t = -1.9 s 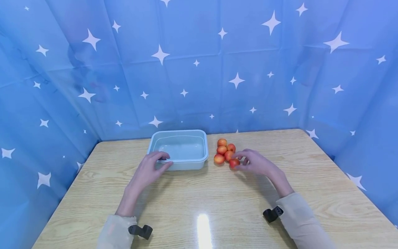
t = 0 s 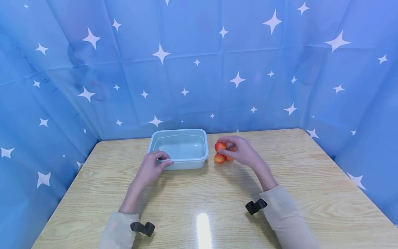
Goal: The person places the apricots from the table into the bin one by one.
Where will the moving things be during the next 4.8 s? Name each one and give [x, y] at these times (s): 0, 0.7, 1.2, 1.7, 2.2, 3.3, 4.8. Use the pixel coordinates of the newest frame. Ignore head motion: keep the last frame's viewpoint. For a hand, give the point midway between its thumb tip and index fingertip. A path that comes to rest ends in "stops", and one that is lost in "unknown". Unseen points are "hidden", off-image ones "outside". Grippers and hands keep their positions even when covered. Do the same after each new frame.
red-orange apricot: [220, 147] [205, 146] [198, 149] [178, 159] stops
right hand: [223, 147] [208, 147] [202, 150] [204, 149] [208, 145] [227, 137] [237, 144]

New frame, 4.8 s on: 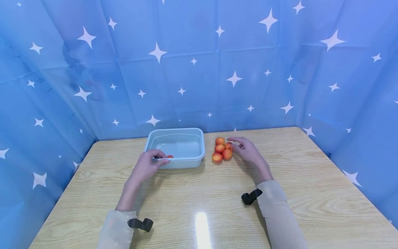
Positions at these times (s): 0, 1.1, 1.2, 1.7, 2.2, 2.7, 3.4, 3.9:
orange apricot: [229, 147] [233, 145] [233, 144] [231, 138] [225, 135] [214, 135] [200, 141] [191, 147]
right hand: [235, 142] [237, 144] [237, 143] [234, 137] [228, 134] [218, 135] [204, 142] [194, 148]

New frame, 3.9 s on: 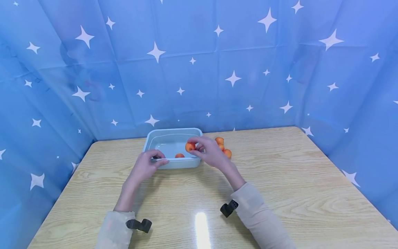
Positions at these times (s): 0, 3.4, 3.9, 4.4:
right hand: [193, 148] [227, 141] [231, 146] [231, 151]

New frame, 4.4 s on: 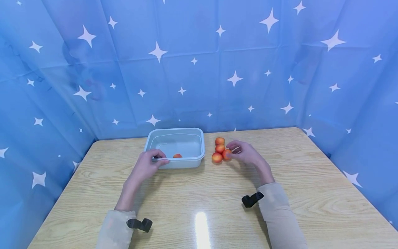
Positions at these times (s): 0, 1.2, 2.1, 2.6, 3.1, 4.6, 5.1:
red-orange apricot: [227, 154] [229, 153] [223, 142] [215, 140] [211, 141] [191, 144] [161, 145]
right hand: [232, 152] [233, 153] [226, 142] [219, 141] [215, 140] [194, 144] [189, 146]

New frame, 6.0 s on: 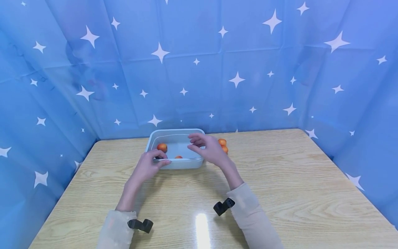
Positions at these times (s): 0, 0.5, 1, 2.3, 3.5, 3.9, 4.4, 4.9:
yellow-red apricot: [218, 160] [218, 160] [218, 160] [218, 160] [216, 160] [214, 155] [212, 147] [208, 143]
right hand: [193, 143] [200, 143] [206, 145] [219, 151] [220, 160] [219, 156] [217, 148] [212, 144]

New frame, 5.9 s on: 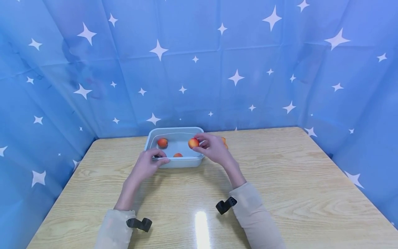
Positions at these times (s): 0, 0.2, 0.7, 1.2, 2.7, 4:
right hand: [198, 144] [197, 143] [202, 141] [211, 137] [226, 142] [226, 149]

